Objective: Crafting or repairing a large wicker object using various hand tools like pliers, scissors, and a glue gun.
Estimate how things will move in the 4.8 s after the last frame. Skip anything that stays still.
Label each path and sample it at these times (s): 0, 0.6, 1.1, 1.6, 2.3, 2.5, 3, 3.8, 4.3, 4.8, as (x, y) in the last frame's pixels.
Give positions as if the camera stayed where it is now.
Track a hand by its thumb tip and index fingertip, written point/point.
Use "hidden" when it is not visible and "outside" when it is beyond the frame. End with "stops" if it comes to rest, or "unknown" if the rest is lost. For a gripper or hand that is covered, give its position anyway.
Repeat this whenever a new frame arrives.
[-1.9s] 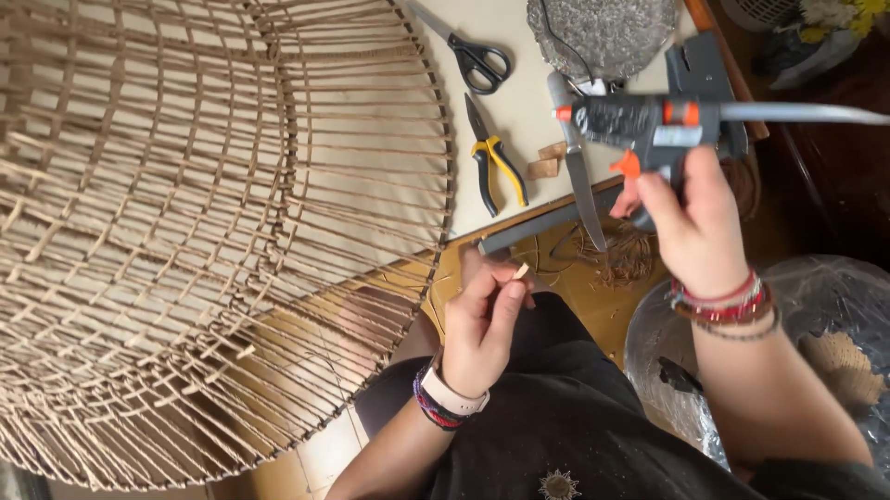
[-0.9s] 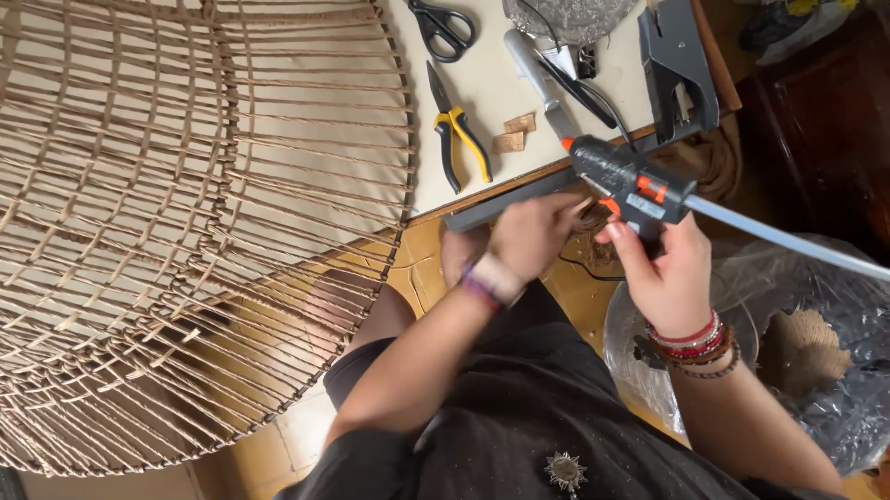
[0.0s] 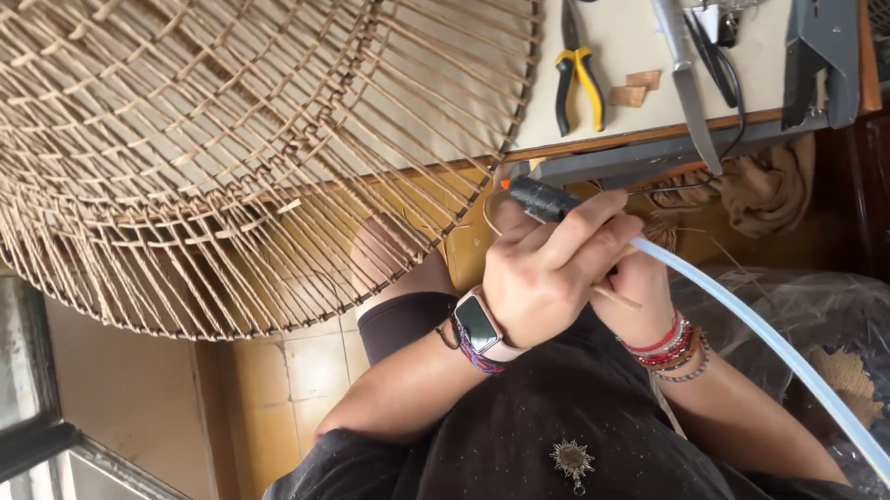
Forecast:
black hot glue gun: (553, 204) (659, 200) (632, 225) (634, 222) (643, 212) (649, 207) (759, 99) outside hidden hidden
tan wicker strand: (616, 297) (510, 208) (530, 203) (530, 201) (538, 203) (542, 198) (590, 142) (557, 123) (411, 209) (348, 189)
left hand: (612, 252)/(630, 224) (504, 228)/(526, 221) (523, 228)/(532, 205) (521, 226)/(535, 219) (531, 228)/(545, 212) (534, 222)/(546, 203) (581, 160)/(600, 155) (556, 144)/(578, 147) (415, 231)/(438, 231) (279, 242)/(322, 202)
right hand: (585, 256)/(600, 241) (632, 238)/(619, 228) (609, 240)/(617, 280) (614, 242)/(618, 269) (622, 231)/(629, 272) (629, 226)/(636, 268) (728, 127)/(727, 131) (758, 14)/outside (448, 241)/(443, 260) (359, 177)/(369, 186)

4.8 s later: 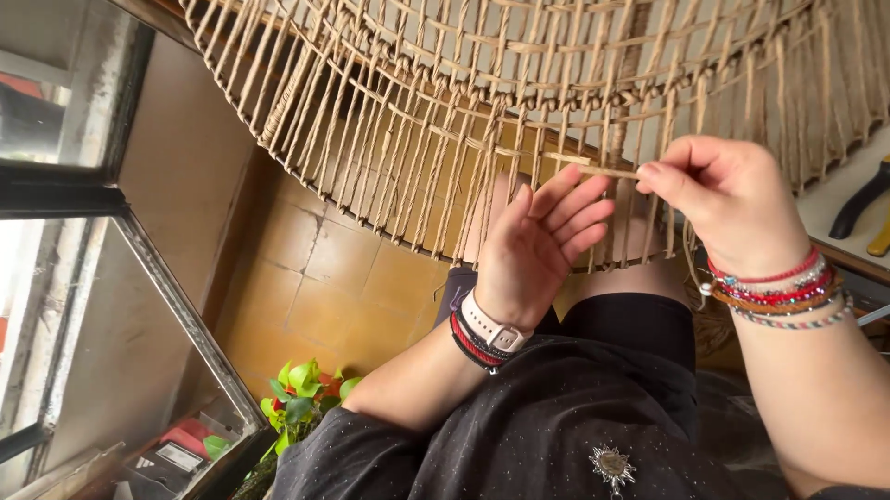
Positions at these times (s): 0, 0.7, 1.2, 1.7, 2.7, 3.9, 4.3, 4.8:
tan wicker strand: (619, 174) (610, 169) (606, 169) (606, 168) (585, 197) (563, 230) (549, 235) (542, 232)
yellow and black pliers: (873, 201) (873, 201) (873, 201) (873, 201) (873, 201) (883, 231) (656, 230) (634, 224)
left hand: (525, 189)/(582, 170) (523, 180)/(585, 169) (535, 177)/(592, 168) (595, 189)/(600, 169) (571, 190)/(584, 182) (545, 200)/(557, 203) (539, 202)/(548, 210) (537, 204)/(543, 218)
right hand: (644, 170)/(646, 185) (631, 165)/(637, 183) (629, 168)/(641, 186) (629, 168)/(642, 188) (599, 207)/(607, 227) (865, 236)/(867, 202) (697, 258)/(666, 216) (676, 244)/(640, 210)

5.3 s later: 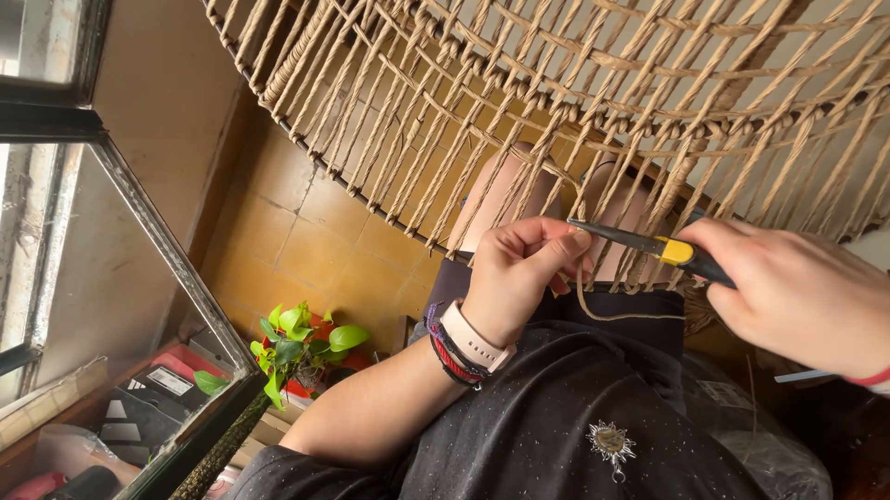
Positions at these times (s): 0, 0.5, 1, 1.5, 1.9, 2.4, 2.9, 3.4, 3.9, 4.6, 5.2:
tan wicker strand: (580, 267) (578, 264) (574, 262) (569, 272) (570, 267) (566, 276) (570, 279) (567, 285) (588, 256) outside hidden
yellow and black pliers: (676, 253) (667, 253) (663, 257) (658, 255) (662, 257) (660, 252) (660, 259) (656, 266) (668, 261) outside outside
left hand: (584, 235)/(588, 252) (537, 238)/(570, 239) (557, 251)/(538, 291) (578, 235)/(585, 261) (562, 238)/(591, 243) (578, 244)/(584, 252) (582, 256)/(584, 271) (581, 259)/(582, 272) (588, 270)/(589, 251) (865, 395)/(871, 377) outside
right hand: (721, 279)/(687, 239) (697, 281)/(672, 241) (671, 293)/(665, 250) (685, 286)/(664, 239) (685, 287)/(665, 237) (699, 276)/(669, 228) (700, 283)/(676, 242) (696, 286)/(668, 251) (691, 293)/(680, 259) (883, 260)/outside outside

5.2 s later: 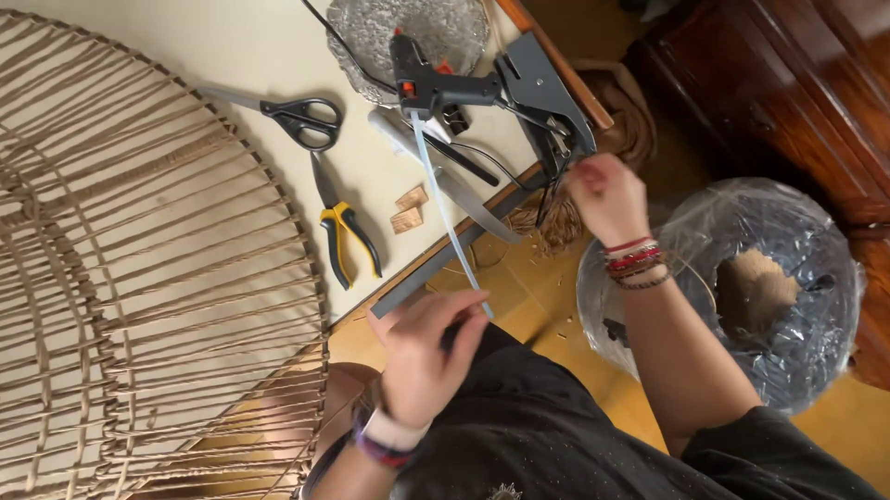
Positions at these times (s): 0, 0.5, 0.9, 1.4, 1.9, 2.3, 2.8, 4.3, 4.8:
gray metal stapler: (545, 97) (545, 97) (540, 85) (507, 146) (297, 435) (307, 407) (298, 436) (297, 470) (305, 458)
left hand: (481, 313)/(485, 298) (564, 268)/(553, 206) (550, 266)/(545, 230) (487, 287)/(455, 227) outside/(277, 481) outside outside outside outside
right hand: (571, 176)/(574, 171) (559, 188)/(554, 191) (535, 153)/(587, 98) (508, 234)/(557, 171) (374, 470)/(350, 461) (329, 437)/(298, 402) (314, 466)/(305, 434) outside/(294, 459) (319, 492)/(309, 463)

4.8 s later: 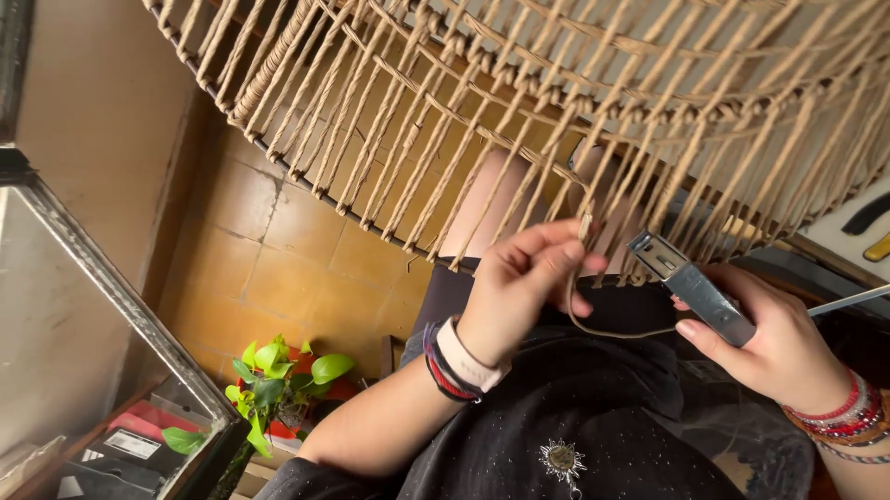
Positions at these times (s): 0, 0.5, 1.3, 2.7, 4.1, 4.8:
tan wicker strand: (576, 264) (586, 269) (582, 221) (608, 216) (607, 214) (599, 224)
yellow and black pliers: (873, 229) (873, 229) (873, 229) (673, 277) (682, 278) (694, 252)
gray metal stapler: (693, 289) (677, 314) (569, 296) stops
left hand: (575, 251)/(589, 231) (585, 241)/(600, 226) (584, 226)/(582, 215) (610, 233)/(604, 238) (607, 223)/(607, 226) (605, 249)/(597, 224)
right hand: (684, 326)/(685, 294) (699, 386)/(677, 349) (813, 300)/(840, 288) (701, 333)/(714, 270) (712, 319)/(721, 277) (743, 280)/(726, 231)

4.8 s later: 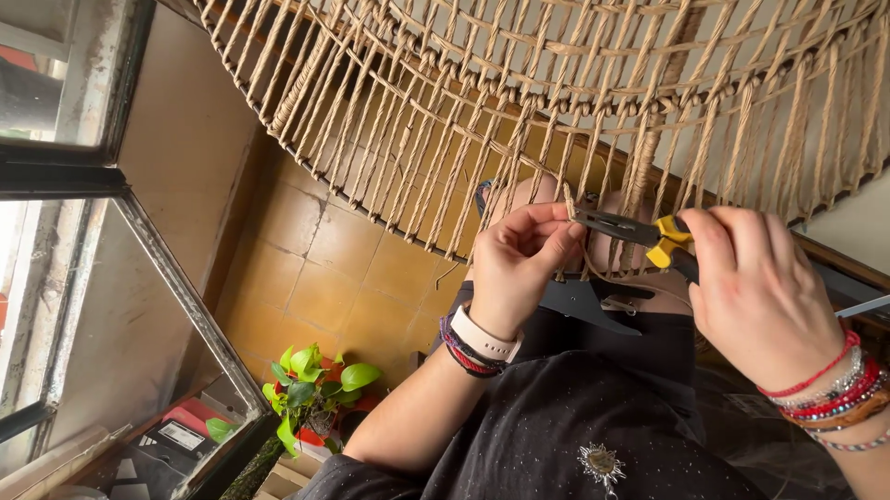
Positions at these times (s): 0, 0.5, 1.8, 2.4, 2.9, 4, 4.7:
tan wicker strand: (570, 211) (571, 215) hidden hidden (593, 253) (558, 207) (561, 205)
yellow and black pliers: (667, 239) (656, 295) outside (883, 212) (883, 212) (883, 212) hidden
black tweezers: hidden hidden outside outside (708, 248) (637, 238) (606, 228)
left hand: (576, 232)/(571, 212) (576, 234)/(567, 216) (879, 228)/outside outside (563, 241)/(569, 222) (555, 217)/(560, 208) (557, 221)/(558, 206)
right hand: (715, 264)/(692, 215) (695, 324)/(652, 334) outside outside (722, 255)/(720, 237) (653, 255)/(640, 220) (636, 247)/(614, 219)

